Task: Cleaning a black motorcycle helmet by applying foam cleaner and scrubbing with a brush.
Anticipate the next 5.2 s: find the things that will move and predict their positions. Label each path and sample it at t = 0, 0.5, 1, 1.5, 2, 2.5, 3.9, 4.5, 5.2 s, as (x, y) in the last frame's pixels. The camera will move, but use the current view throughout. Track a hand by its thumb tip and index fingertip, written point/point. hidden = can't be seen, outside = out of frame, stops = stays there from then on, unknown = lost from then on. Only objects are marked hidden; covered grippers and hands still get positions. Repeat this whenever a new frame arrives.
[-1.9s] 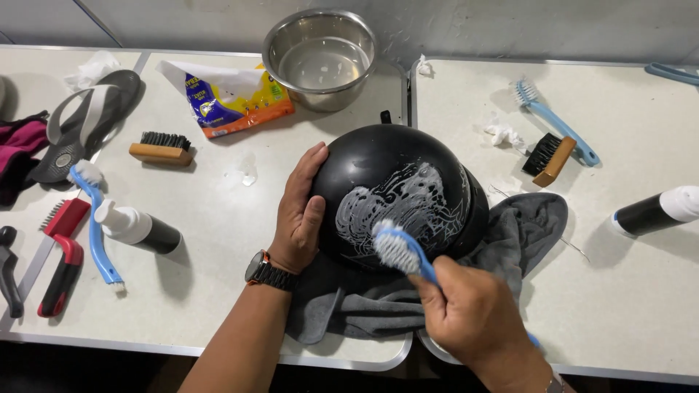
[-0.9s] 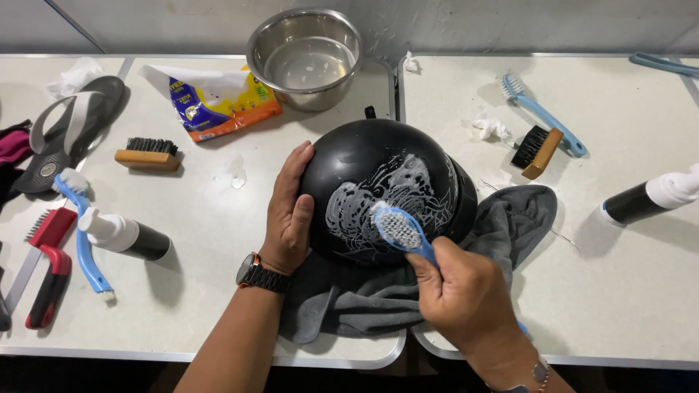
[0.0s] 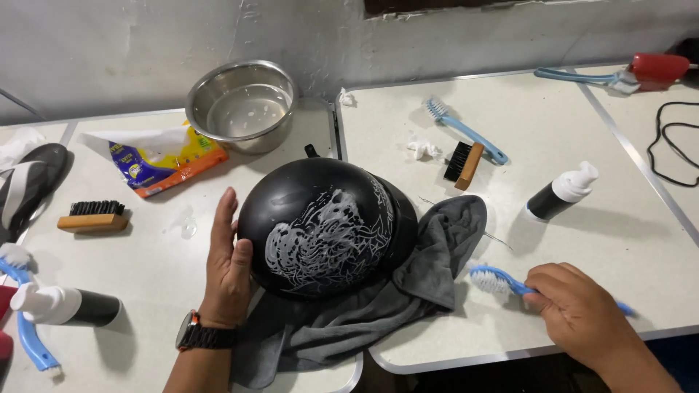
black motorcycle helmet: (323, 227) (323, 227) (323, 227) (323, 227) (303, 227) (302, 194) (296, 210) (292, 215) (328, 229)
long blue scrub brush with white bristles: (535, 294) (562, 274) stops
gray microfiber towel: (366, 309) (374, 306) (370, 310) (410, 273) (367, 282) (353, 258) (355, 260) (342, 261) (391, 336)
left hand: (244, 241)/(231, 195) (275, 363)/(273, 342) (280, 361)/(279, 342) (251, 310)/(251, 296) (246, 198)/(269, 170) (238, 199)/(270, 176) (242, 199)/(269, 175) (242, 200)/(267, 177) (262, 309)/(245, 284)
right hand: (529, 295)/(528, 301) (496, 285)/(490, 268) (443, 296)/(435, 294) (516, 224)/(496, 198) (318, 218)/(304, 184) (277, 316)/(261, 292) (289, 262)/(273, 224) (324, 306)/(291, 301) (497, 341)/(491, 313)

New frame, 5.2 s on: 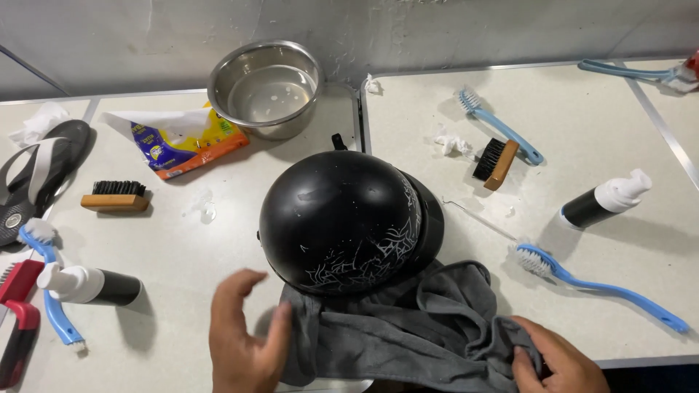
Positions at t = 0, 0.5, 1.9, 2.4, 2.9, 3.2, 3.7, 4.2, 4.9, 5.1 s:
gray microfiber towel: (404, 333) (386, 337) (409, 345) stops
left hand: (279, 303)/(263, 277) (267, 363)/(289, 329) unknown
right hand: (516, 350)/(511, 320) (465, 326)/(434, 297) unknown

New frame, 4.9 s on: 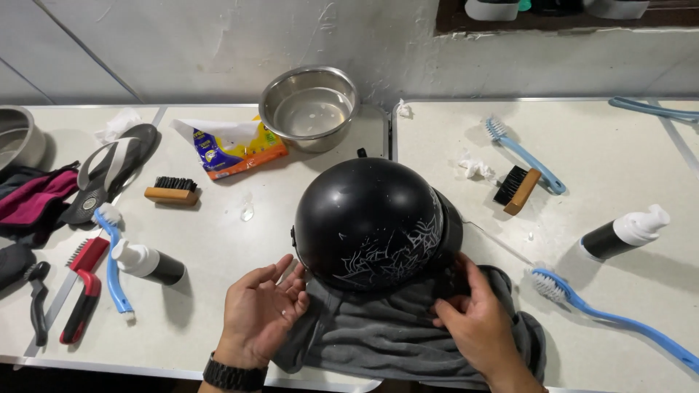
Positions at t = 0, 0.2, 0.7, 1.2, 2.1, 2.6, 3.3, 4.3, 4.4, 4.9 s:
black motorcycle helmet: (375, 224) (376, 218) (369, 220) (368, 222) (364, 222) stops
long blue scrub brush with white bristles: (615, 319) (615, 319) (615, 319) (615, 319) (615, 319) (615, 319) (613, 313) (415, 282) (419, 282) (405, 279)
black and white foam pump bottle: (623, 234) (623, 234) (623, 234) (627, 224) (401, 264) (575, 218) (599, 250) stops
left hand: (277, 270)/(291, 258) (292, 251)/(304, 258) (296, 252)/(326, 231) (302, 257)/(325, 234) (304, 257)/(335, 232) (306, 263)/(327, 235) (311, 260)/(330, 235) stops
right hand: (436, 301)/(456, 251) (435, 291)/(461, 236) (438, 297)/(461, 239) (580, 221)/(663, 209) (397, 273)/(393, 234) (545, 230)/(625, 168) (585, 312)/(601, 299) (398, 283)/(395, 278) (407, 285)/(405, 274) (390, 283)/(390, 282)

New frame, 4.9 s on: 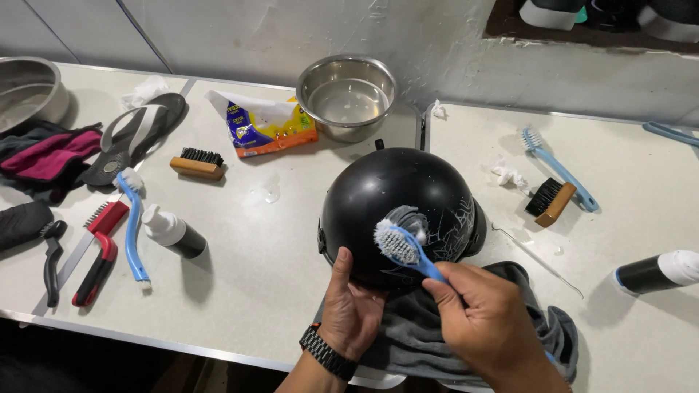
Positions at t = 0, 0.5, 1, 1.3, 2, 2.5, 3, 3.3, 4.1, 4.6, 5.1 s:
long blue scrub brush with white bristles: (446, 281) (456, 256) (456, 254) (440, 279) (453, 283) (444, 293) (450, 289) (444, 297) (457, 281) (446, 280) (443, 280)
right hand: (429, 282)/(428, 282) (442, 259)/(442, 262) (443, 260)/(441, 260) (427, 284)/(428, 289) (439, 290)/(434, 293) (434, 294)/(453, 313) (438, 286)/(452, 309) (432, 293)/(454, 314) (438, 278)/(455, 300) (436, 273)/(452, 294) (443, 284)/(449, 307)

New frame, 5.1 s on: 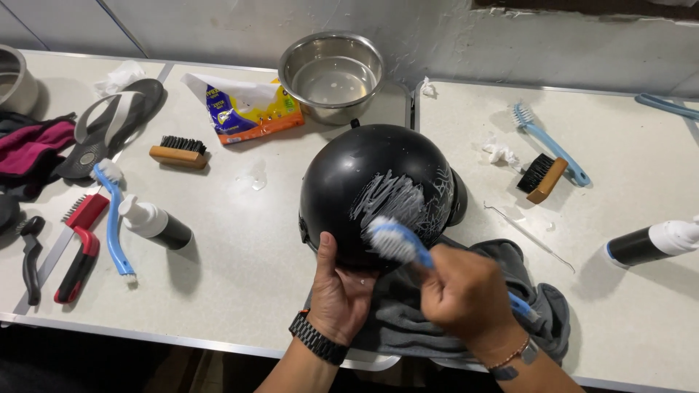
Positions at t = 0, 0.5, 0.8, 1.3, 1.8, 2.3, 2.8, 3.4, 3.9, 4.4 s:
long blue scrub brush with white bristles: (434, 263) (426, 269) (438, 258) (428, 265) (422, 274) (422, 255) (417, 250) (468, 178) (470, 167) (459, 180)
right hand: (434, 267)/(440, 289) (421, 268)/(436, 289) (429, 256)/(444, 280) (416, 262)/(438, 286) (400, 273)/(432, 291) (408, 255)/(428, 272) (398, 249)/(427, 267) (444, 176)/(481, 201) (441, 167)/(477, 192) (432, 182)/(477, 198)

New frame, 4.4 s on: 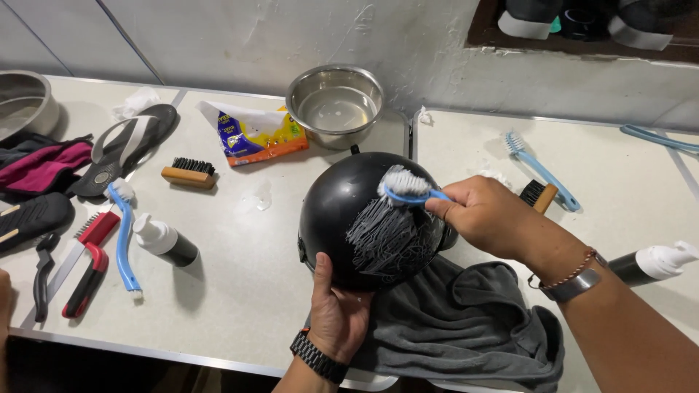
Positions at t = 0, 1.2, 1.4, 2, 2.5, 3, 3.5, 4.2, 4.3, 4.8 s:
long blue scrub brush with white bristles: (453, 202) (422, 254) (423, 250) (466, 224) (471, 225) (438, 286) (428, 285) (417, 267) (429, 255) (449, 245)
right hand: (428, 203)/(470, 220) (395, 258)/(424, 269) (402, 254)/(433, 268) (446, 218)/(467, 246) (453, 219)/(475, 247) (419, 284)/(431, 304) (413, 281)/(433, 304) (398, 267)/(426, 286) (410, 255)/(431, 277) (427, 245)/(437, 269)

